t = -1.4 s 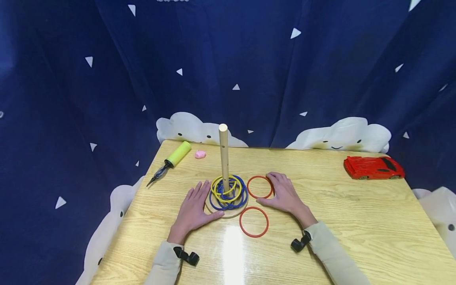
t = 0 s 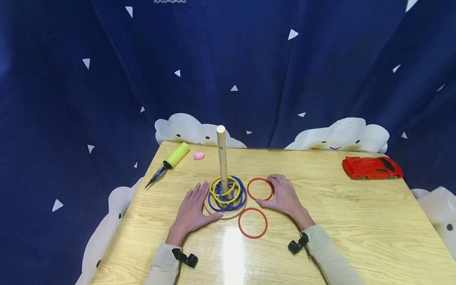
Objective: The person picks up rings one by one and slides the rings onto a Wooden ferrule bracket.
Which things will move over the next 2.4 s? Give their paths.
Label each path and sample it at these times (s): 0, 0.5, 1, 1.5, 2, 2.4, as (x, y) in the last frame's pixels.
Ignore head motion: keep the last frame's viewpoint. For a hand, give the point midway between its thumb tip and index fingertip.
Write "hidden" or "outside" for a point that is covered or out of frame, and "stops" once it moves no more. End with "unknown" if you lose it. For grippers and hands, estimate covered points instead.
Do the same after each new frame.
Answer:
red plastic ring: (260, 189) (260, 189) (261, 181) (263, 155) (255, 132) (238, 129)
right hand: (264, 191) (263, 190) (265, 184) (267, 158) (261, 135) (244, 132)

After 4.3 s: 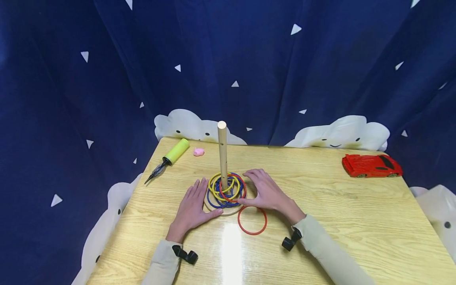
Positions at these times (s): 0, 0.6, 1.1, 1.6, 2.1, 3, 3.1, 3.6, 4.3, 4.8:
red plastic ring: (252, 219) (252, 219) (252, 219) (252, 219) (254, 220) (258, 211) (260, 207) (261, 179) (243, 141) (225, 141)
right hand: (243, 187) (254, 203) (255, 210) (255, 217) (256, 221) (260, 212) (261, 208) (264, 180) (247, 142) (229, 141)

